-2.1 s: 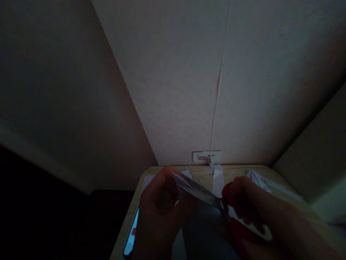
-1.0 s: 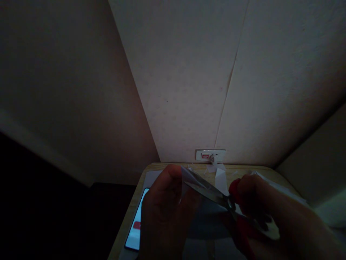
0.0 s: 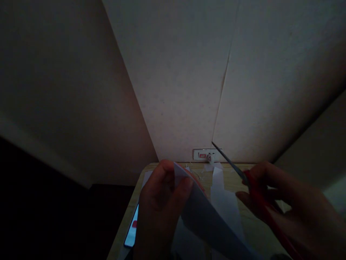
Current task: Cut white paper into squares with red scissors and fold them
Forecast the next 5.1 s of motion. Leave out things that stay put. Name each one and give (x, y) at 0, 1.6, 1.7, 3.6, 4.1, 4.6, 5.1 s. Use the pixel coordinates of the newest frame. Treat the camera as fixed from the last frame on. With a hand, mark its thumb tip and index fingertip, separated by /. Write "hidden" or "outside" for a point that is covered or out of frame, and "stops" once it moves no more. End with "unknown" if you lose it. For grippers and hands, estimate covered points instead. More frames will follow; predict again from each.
red-handled scissors: (250, 183) (279, 167) (263, 175) (328, 198) (247, 201) (237, 210) (233, 206)
white triangular paper sheet: (205, 217) (215, 215) (205, 210) (208, 209) (199, 198) (200, 202) (198, 200)
left hand: (192, 173)/(189, 183) (217, 196)/(216, 197) (203, 179)/(199, 178) (186, 177)/(176, 172) (192, 181)/(185, 180) (208, 192)/(194, 194) (207, 193)/(197, 196)
right hand: (233, 191)/(246, 197) (241, 174)/(250, 176) (233, 189)/(247, 185) (284, 202)/(284, 195) (237, 213)/(239, 191) (236, 229)/(236, 206) (233, 216)/(238, 208)

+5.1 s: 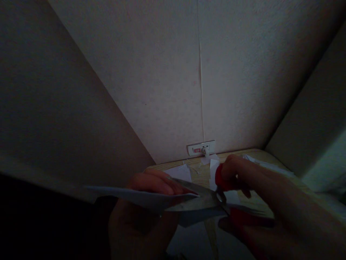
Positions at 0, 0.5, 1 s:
red-handled scissors: (223, 199) (231, 202) (234, 209)
white triangular paper sheet: (176, 204) (178, 208) (170, 217)
left hand: (188, 193)/(172, 201) (186, 194)/(169, 201) (187, 212)/(170, 215)
right hand: (224, 208)/(226, 200) (227, 217)/(234, 203) (234, 221)/(240, 210)

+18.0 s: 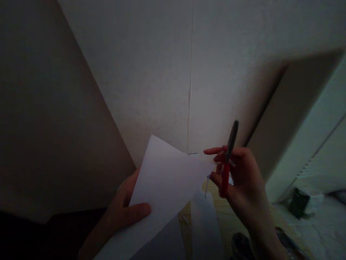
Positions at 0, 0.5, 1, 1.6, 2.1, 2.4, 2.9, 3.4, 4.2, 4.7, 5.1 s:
red-handled scissors: (228, 160) (236, 163) (229, 168) (229, 162) (238, 151) (229, 179) (212, 208) (220, 210) (226, 197) (216, 179) (229, 159)
white triangular paper sheet: (159, 188) (145, 185) (159, 198) (166, 181) (139, 184) (133, 199) (142, 199) (144, 199) (145, 194) (153, 192) (182, 163)
left hand: (153, 199)/(157, 165) (114, 174)/(138, 160) (145, 178)/(138, 193) (159, 178)/(150, 173) (140, 170)/(139, 167) (132, 180)/(133, 176) (138, 185)/(136, 170) (140, 183)/(135, 178) (141, 186)/(133, 180) (147, 187)/(143, 175) (147, 174)/(149, 184)
right hand: (206, 170)/(223, 160) (206, 176)/(220, 168) (200, 184)/(213, 172) (203, 167)/(214, 165) (236, 150)/(225, 159) (229, 177)/(217, 190) (206, 217)/(206, 221) (208, 226)/(219, 222) (212, 212)/(207, 202) (191, 197)/(202, 186) (198, 164)/(210, 160)

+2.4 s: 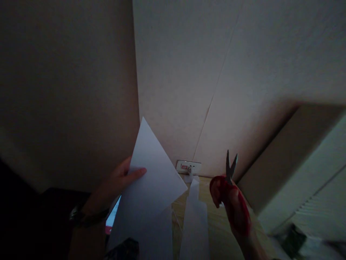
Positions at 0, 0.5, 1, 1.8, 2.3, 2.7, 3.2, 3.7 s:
red-handled scissors: (231, 188) (212, 209) (218, 213) (227, 202) (221, 184) (235, 171) (246, 166) (209, 183)
white triangular paper sheet: (147, 184) (155, 186) (156, 187) (156, 183) (165, 183) (193, 165) (176, 149) (145, 149)
left hand: (150, 169)/(150, 166) (155, 174)/(152, 162) (156, 172)/(150, 168) (155, 175)/(148, 169) (161, 177)/(156, 167) (162, 166)/(161, 176) (187, 179)/(188, 188) (162, 169)/(162, 189)
right hand: (233, 185)/(218, 197) (207, 213)/(204, 220) (207, 222)/(215, 224) (213, 211)/(208, 203) (197, 194)/(208, 188) (207, 169)/(218, 168) (208, 162)/(221, 163) (202, 180)/(193, 182)

